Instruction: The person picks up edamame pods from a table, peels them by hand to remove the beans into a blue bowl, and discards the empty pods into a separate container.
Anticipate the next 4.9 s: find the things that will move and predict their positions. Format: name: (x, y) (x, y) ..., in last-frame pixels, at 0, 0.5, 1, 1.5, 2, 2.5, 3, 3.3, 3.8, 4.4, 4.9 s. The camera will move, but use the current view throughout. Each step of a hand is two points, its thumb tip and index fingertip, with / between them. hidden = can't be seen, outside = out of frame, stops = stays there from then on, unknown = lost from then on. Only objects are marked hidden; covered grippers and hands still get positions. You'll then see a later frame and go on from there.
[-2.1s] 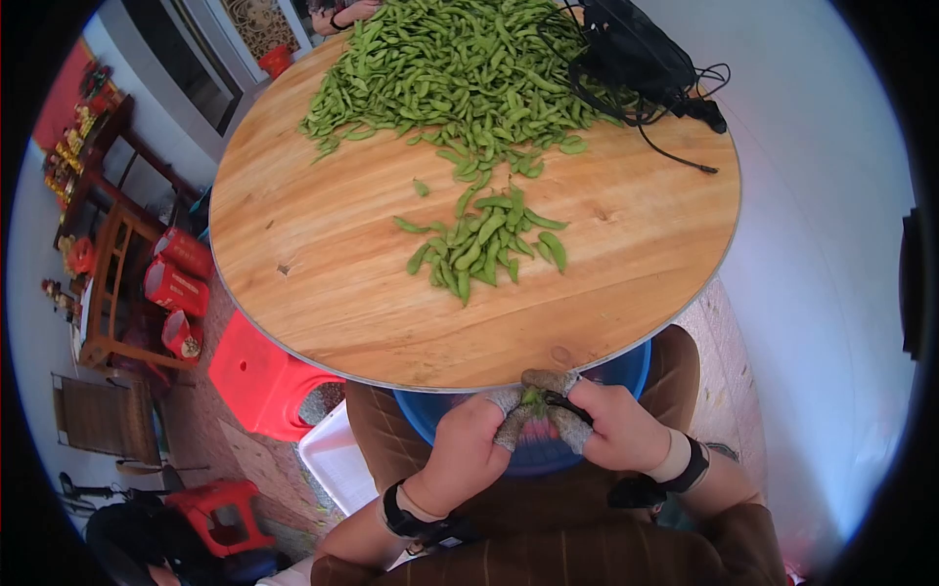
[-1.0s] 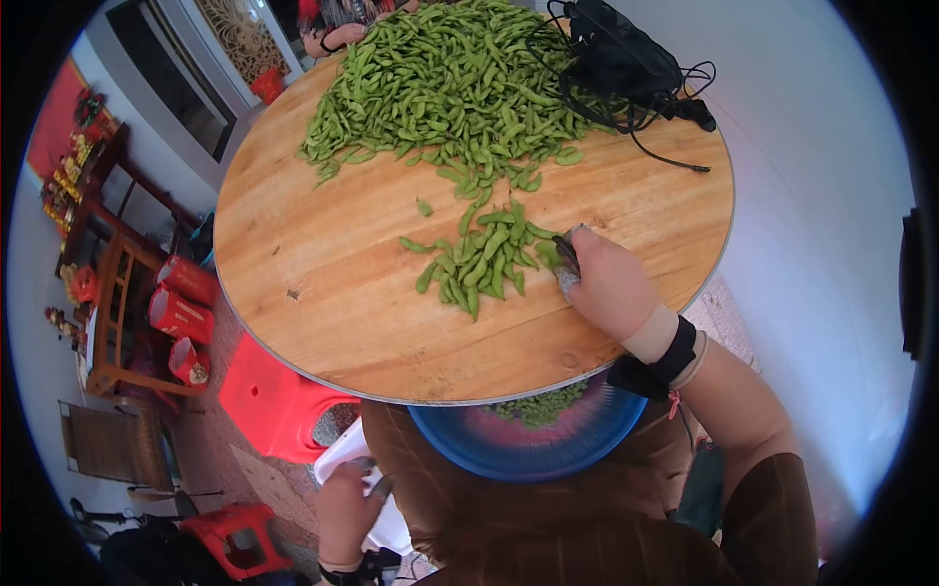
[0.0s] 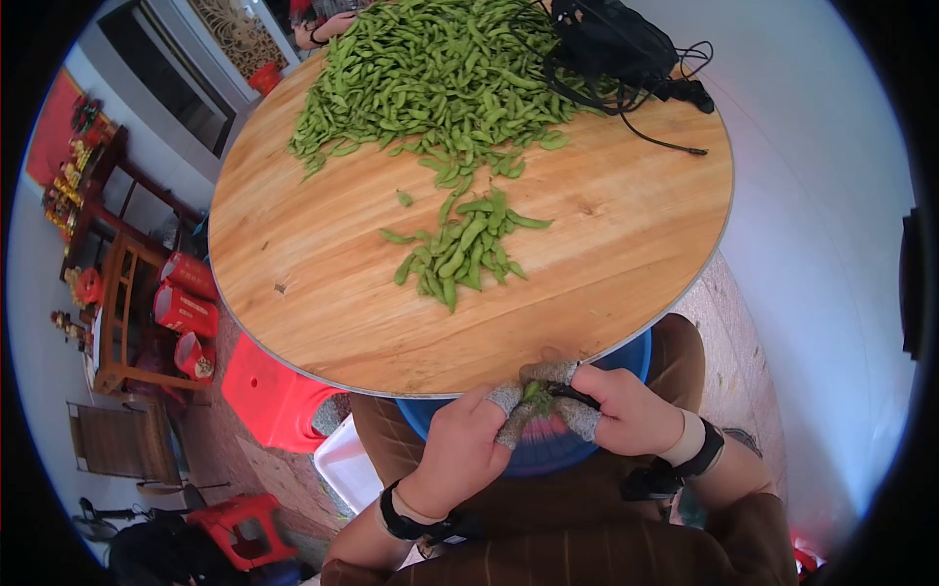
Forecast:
green edamame pod: (534, 394) (525, 413) (530, 433) (522, 450) (392, 468) hidden hidden hidden hidden hidden hidden
green edamame pod: (515, 268) (515, 268) (515, 268) (515, 268) (515, 268) (519, 315) (522, 365) (523, 396) (528, 409) (530, 421) (517, 432)
left hand: (520, 412)/(528, 389) (512, 430)/(509, 408) (516, 450)/(534, 449) (511, 453)/(522, 459) (382, 486)/(368, 477) (471, 449)/(463, 417) (516, 425)/(516, 415) (506, 414)/(524, 411) (505, 420)/(515, 404) (508, 414)/(526, 428) (509, 428)/(521, 447)
right hand: (564, 417)/(534, 370) (560, 434)/(537, 417) (553, 432)/(551, 407) (531, 444)/(539, 428) (553, 433)/(557, 418) (523, 308)/(534, 293) (528, 409)/(527, 373) (560, 427)/(540, 389) (551, 433)/(527, 411) (539, 438)/(535, 410) (528, 446)/(531, 424)

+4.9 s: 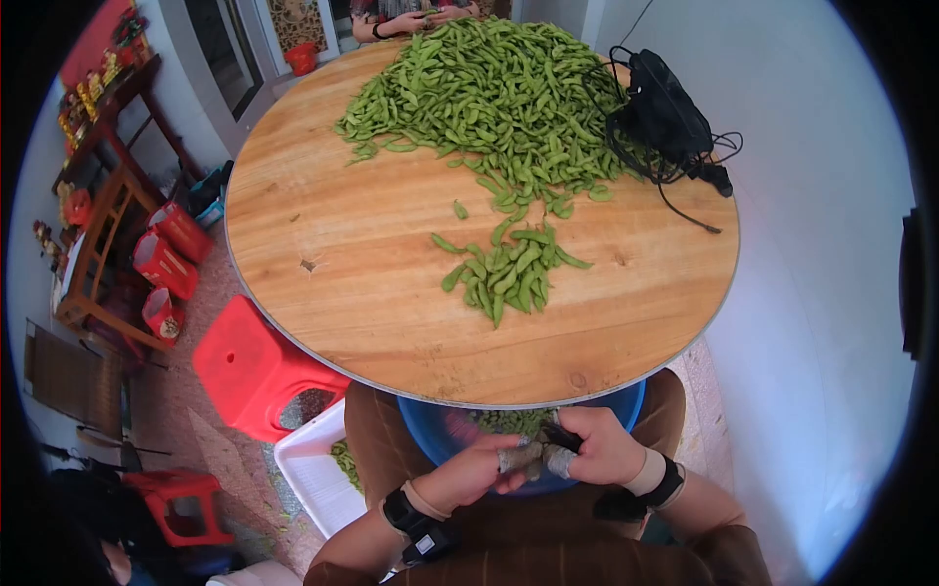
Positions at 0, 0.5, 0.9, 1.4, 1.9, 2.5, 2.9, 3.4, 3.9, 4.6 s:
green edamame pod: hidden hidden (539, 345) (528, 401) (572, 431) (560, 420) (567, 437) (546, 431) (536, 442) (540, 465)
left hand: (530, 444)/(537, 464) (359, 473)/(346, 470) (477, 442)/(489, 430) (528, 429)/(535, 396) (552, 437)/(561, 411) (543, 437)/(552, 414) (559, 455)/(566, 444) (542, 446)/(547, 445) (517, 464)/(532, 464) (537, 476)/(543, 480)
right hand: (551, 461)/(556, 441) (550, 379)/(564, 365) (544, 344)/(558, 326) (565, 434)/(564, 398) (592, 443)/(566, 399) (589, 443)/(576, 430) (598, 450)/(579, 444) (575, 453)/(565, 446) (559, 446)/(566, 431) (548, 462)/(541, 445)

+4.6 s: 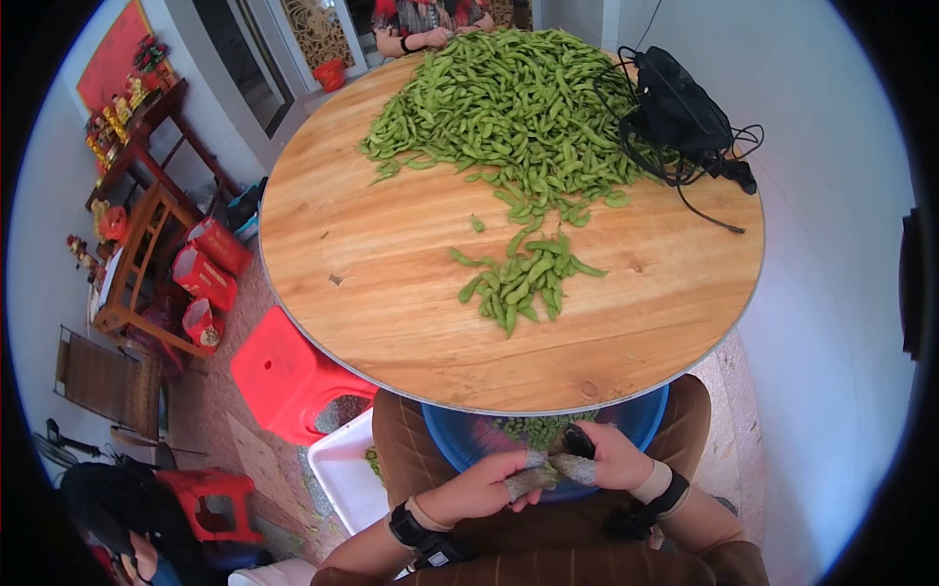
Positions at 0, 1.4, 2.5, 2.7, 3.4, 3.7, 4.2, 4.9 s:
green edamame pod: (509, 319) (567, 415) (559, 442) (558, 449) (541, 453) (530, 460) hidden hidden
green edamame pod: (465, 259) (465, 259) (465, 259) (465, 259) (465, 259) (465, 259) (465, 259) (518, 375)
left hand: (542, 482)/(549, 487) (557, 432)/(564, 419) (551, 452)/(548, 437) (548, 465)/(557, 453) (529, 468)/(543, 458) (517, 473)/(540, 461) (405, 373)/(404, 364) (512, 336)/(499, 331)
right hand: (555, 469)/(552, 453) (600, 447)/(590, 416) (583, 456)/(569, 452) (590, 455)/(572, 451) (561, 465)/(569, 448) (564, 458)/(568, 442) (575, 455)/(578, 443) (583, 461)/(591, 451)

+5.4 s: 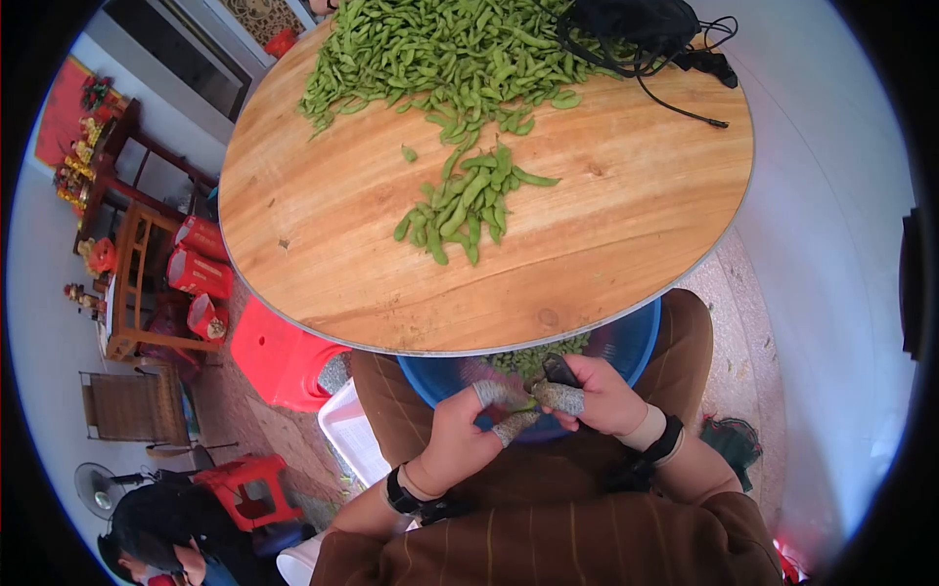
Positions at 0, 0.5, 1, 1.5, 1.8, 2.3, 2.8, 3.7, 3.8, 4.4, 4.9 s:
green edamame pod: (524, 410) (509, 375) (520, 383) (519, 384) (518, 388) (517, 376) (513, 375) (518, 398) (516, 398) (497, 397) hidden
left hand: (524, 416)/(522, 403) (499, 400)/(512, 388) (502, 404)/(515, 386) (501, 400)/(513, 385) (502, 419)/(515, 428) (503, 401)/(518, 400) (502, 387)/(502, 374) (487, 419)/(512, 411) (488, 417)/(513, 409) (496, 406)/(512, 406) (332, 408)/(334, 395)
right hand: (542, 393)/(540, 393) (546, 411)/(531, 389) (542, 411)/(521, 373) (544, 410)/(524, 374) (541, 404)/(516, 398) (541, 403)/(518, 384) (533, 397)/(514, 385) (541, 409)/(544, 390) (534, 411)/(540, 391) (529, 397)/(527, 374) (544, 384)/(534, 364)

